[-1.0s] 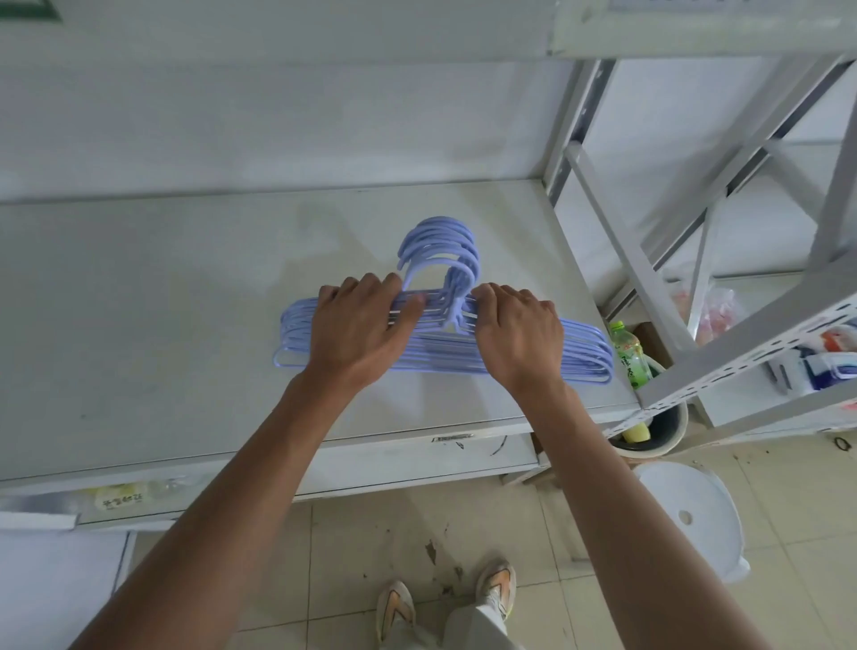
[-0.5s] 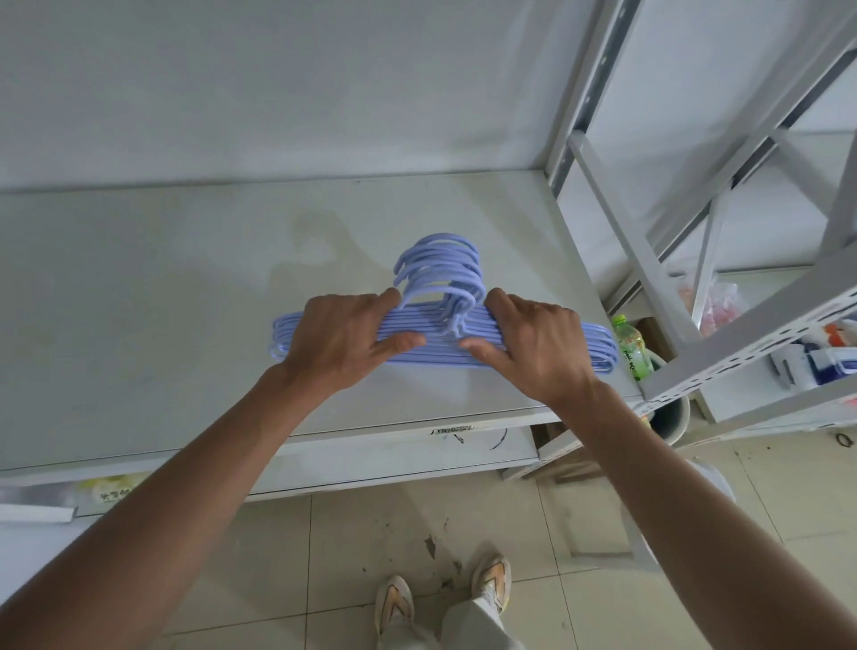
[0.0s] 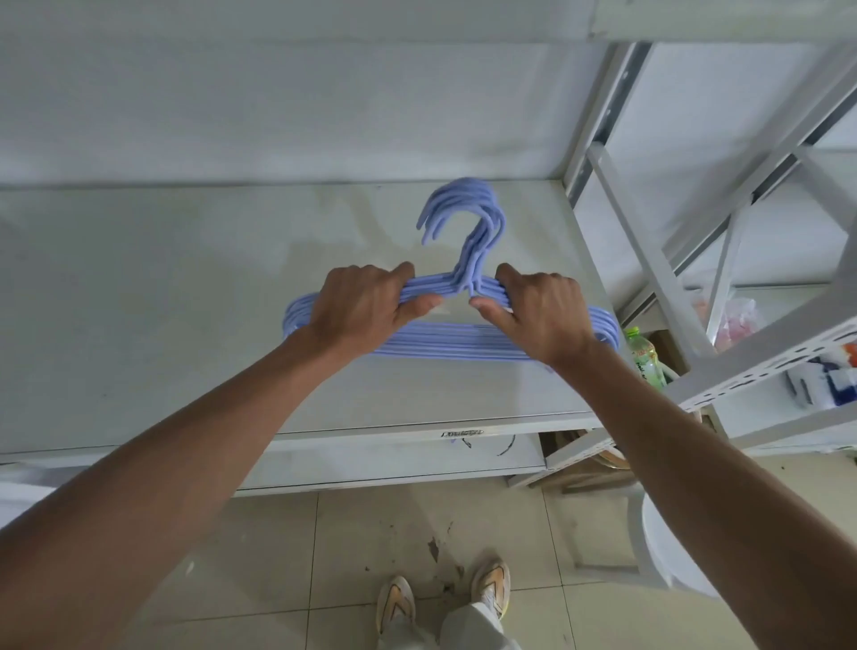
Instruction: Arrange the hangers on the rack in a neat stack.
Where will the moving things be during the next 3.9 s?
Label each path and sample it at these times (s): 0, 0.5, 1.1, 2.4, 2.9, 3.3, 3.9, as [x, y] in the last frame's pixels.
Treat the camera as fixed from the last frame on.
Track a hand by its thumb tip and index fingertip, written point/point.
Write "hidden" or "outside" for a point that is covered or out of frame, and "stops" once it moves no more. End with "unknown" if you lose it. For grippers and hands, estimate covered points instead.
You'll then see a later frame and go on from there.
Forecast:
stack of blue plastic hangers: [459, 298] [459, 301] [436, 314] outside outside outside outside
left hand: [436, 291]/[390, 285] [436, 308]/[392, 296] [411, 331]/[371, 360] outside outside outside outside
right hand: [475, 293]/[518, 288] [476, 301]/[520, 303] [477, 317]/[515, 309] outside/[112, 450] outside/[66, 376] outside/[67, 298] outside/[36, 266]

